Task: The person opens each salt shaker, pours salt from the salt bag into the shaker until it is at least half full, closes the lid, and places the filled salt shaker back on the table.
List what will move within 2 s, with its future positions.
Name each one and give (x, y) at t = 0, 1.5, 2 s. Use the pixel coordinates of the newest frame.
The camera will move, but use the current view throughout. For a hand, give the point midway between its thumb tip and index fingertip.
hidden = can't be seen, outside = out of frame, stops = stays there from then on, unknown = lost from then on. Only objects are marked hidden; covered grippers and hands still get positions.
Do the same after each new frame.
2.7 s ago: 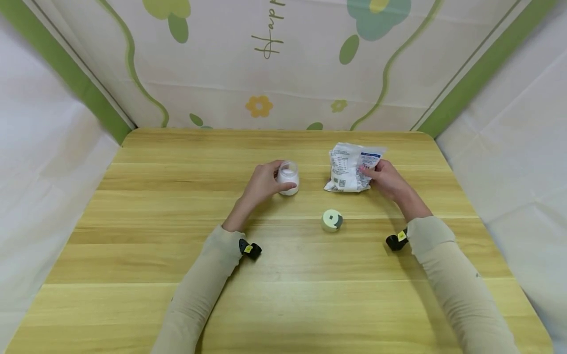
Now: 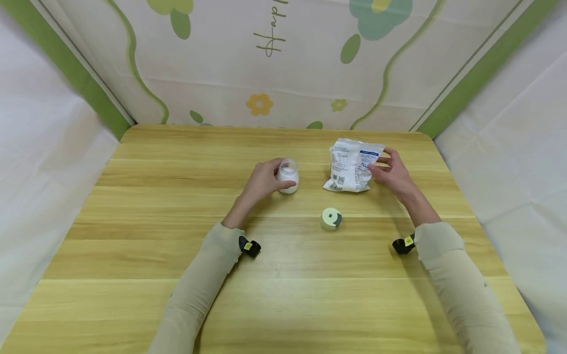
pale green salt shaker lid: (331, 218) (331, 217) (331, 196)
right hand: (376, 157) (325, 224) (324, 200)

